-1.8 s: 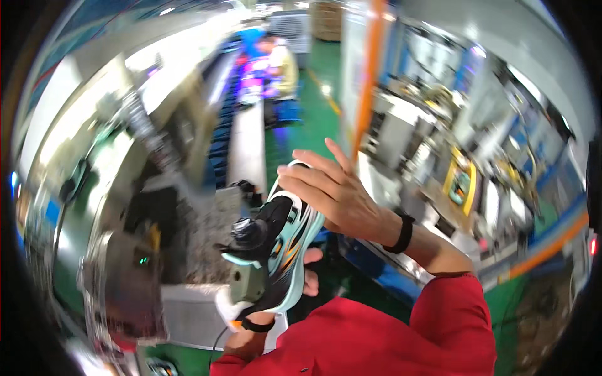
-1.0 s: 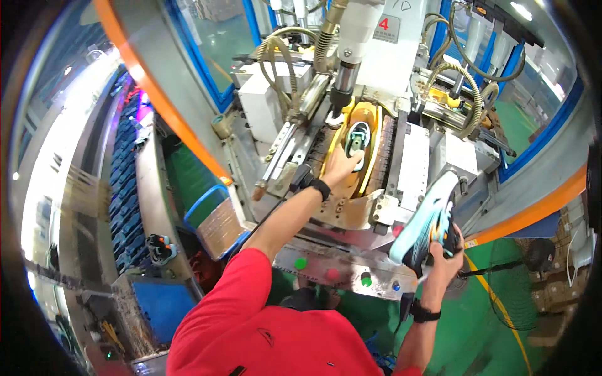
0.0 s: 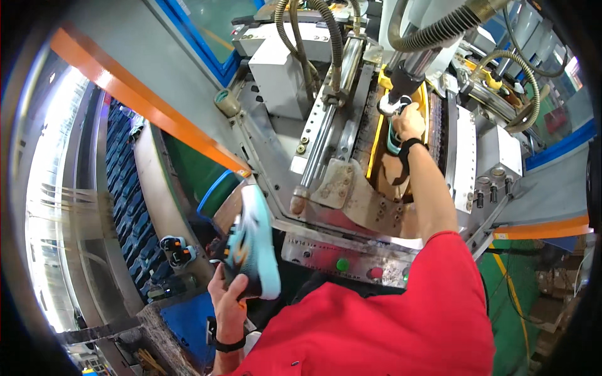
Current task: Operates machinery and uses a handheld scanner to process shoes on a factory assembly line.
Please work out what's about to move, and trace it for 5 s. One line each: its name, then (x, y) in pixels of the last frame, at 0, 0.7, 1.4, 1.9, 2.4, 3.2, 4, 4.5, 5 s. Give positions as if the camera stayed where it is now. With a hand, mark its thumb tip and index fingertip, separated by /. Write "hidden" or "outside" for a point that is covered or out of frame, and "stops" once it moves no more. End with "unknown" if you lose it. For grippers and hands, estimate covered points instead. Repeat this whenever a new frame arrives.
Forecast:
black and mint sneaker: (399, 127) (412, 131) (412, 131) (412, 131) hidden hidden hidden hidden hidden
black and mint sneaker: (250, 244) (284, 288) (289, 295) (262, 358) outside outside outside stops
black and mint sneaker: hidden hidden hidden hidden (87, 334) (81, 329) outside (335, 313) (489, 240)
black and mint sneaker: hidden hidden hidden hidden hidden hidden hidden (426, 238) (407, 131)
left hand: (246, 276)/(241, 256) (264, 301)/(263, 289) (275, 299)/(272, 286) (272, 346)/(266, 335) (270, 374)/(273, 372) outside outside/(168, 374) (327, 309)/(314, 275) (409, 138)/(385, 120)
right hand: (402, 116)/(412, 111) (323, 251)/(322, 243) outside unknown

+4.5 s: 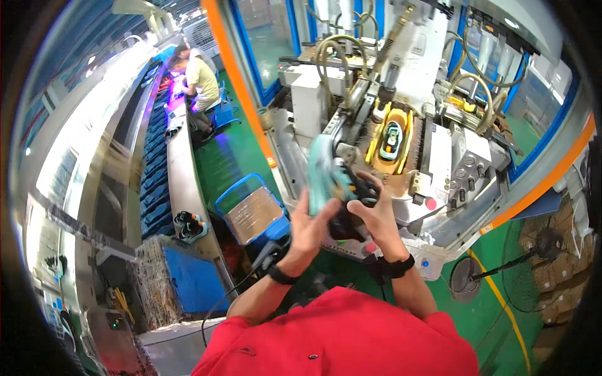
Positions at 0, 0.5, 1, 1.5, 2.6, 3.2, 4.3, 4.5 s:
black and mint sneaker: (339, 188) (460, 188) (433, 133) (387, 137) (385, 122) (385, 122) hidden hidden
black and mint sneaker: (391, 139) (393, 133) (387, 142) (275, 172) (285, 201) (280, 210) (249, 331) (243, 370)
left hand: (332, 202)/(324, 184) (397, 143)/(380, 132) (382, 154)/(383, 156) (262, 204)/(263, 199) (270, 224)/(272, 222) (268, 232)/(269, 229) (256, 329)/(257, 326) (247, 363)/(251, 364)
right hand: (353, 203)/(359, 177) (469, 202)/(478, 190) (441, 131)/(450, 131) (392, 133)/(401, 129) (337, 204)/(337, 199) (385, 121)/(395, 114) unknown

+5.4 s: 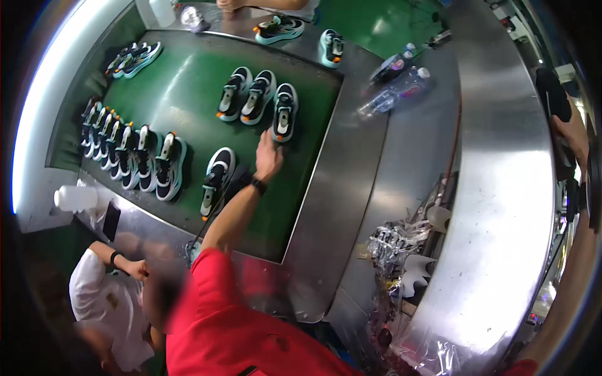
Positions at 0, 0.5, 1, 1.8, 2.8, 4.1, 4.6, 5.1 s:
black and mint sneaker: (284, 113) (273, 106) stops
black and mint sneaker: (555, 118) hidden outside outside outside outside outside hidden
black and mint sneaker: hidden hidden hidden outside outside outside outside (288, 350)
left hand: (282, 149)/(274, 128) (342, 321)/(344, 316) outside outside outside outside outside (281, 318)/(277, 312)

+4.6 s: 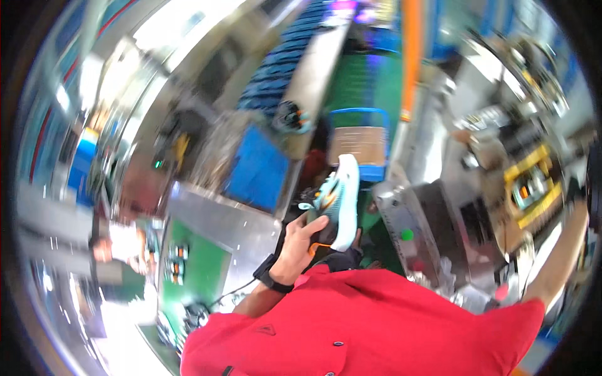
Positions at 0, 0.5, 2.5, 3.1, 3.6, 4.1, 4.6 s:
black and mint sneaker: (336, 204) (228, 261) hidden hidden hidden hidden hidden
black and mint sneaker: hidden (101, 169) (294, 154) (544, 291) (560, 250) (513, 190) (516, 190)
black and mint sneaker: hidden hidden (462, 198) (526, 194) (520, 195) (457, 124) (413, 160)
left hand: (321, 219)/(324, 213) (243, 260)/(245, 262) (285, 162)/(325, 157) (511, 206)/(502, 184) (510, 203)/(508, 200) (389, 162)/(392, 152) (352, 168)/(356, 169)

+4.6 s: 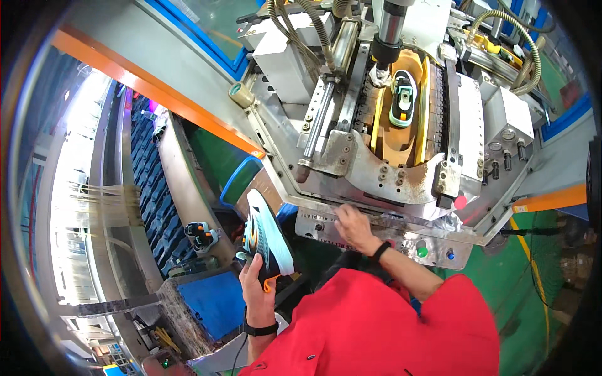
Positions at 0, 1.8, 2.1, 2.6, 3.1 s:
black and mint sneaker: (265, 240) outside outside outside outside
left hand: (254, 256)/(259, 251) (285, 346)/(288, 344) (262, 368)/(266, 368) (249, 369)/(250, 366) (243, 371)/(245, 364)
right hand: (342, 220)/(338, 210) (368, 64)/(370, 45) (185, 309)/(178, 299) unknown

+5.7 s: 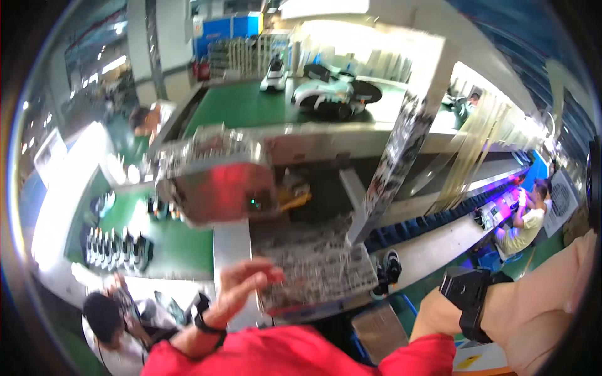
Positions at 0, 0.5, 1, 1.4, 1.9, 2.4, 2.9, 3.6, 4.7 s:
black and mint sneaker: (326, 99) (326, 99) (297, 98) (292, 93) (337, 265) (327, 265) (334, 259) hidden hidden
left hand: (265, 277)/(272, 264) (252, 127)/(243, 98) (261, 110)/(254, 84) (245, 63)/(242, 65) (305, 232)/(300, 219) (311, 282)/(309, 244) (304, 281)/(309, 251) unknown

